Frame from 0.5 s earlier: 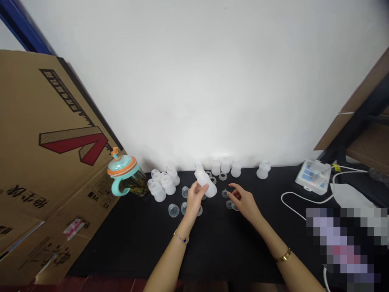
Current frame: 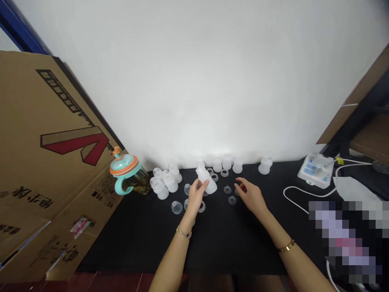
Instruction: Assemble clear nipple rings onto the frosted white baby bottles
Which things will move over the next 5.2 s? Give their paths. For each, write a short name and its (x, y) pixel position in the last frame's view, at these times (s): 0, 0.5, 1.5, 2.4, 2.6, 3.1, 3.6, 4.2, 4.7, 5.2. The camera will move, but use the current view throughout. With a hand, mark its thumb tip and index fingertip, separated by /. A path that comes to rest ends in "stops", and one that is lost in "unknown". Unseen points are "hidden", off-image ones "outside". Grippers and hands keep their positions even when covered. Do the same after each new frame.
frosted white baby bottle: (207, 181) (213, 185) (217, 187) (211, 182) (211, 182) (218, 189) (223, 194) stops
clear plastic bottle cap: hidden hidden hidden (224, 196) (226, 188) (235, 180) (241, 175) (241, 175) (238, 179) (236, 180)
left hand: (208, 180)/(208, 177) (216, 187)/(214, 185) (218, 185)/(220, 186) (213, 183)/(213, 179) (213, 182)/(214, 179) (220, 188)/(221, 186) (225, 193)/(225, 193) stops
right hand: (236, 185)/(235, 180) (235, 187)/(234, 184) (225, 202)/(220, 194) (225, 196)/(225, 189) (229, 189)/(229, 183) (238, 180)/(238, 175) (246, 175)/(246, 170) (246, 175)/(247, 173) (242, 177)/(242, 174) (240, 179)/(239, 175)

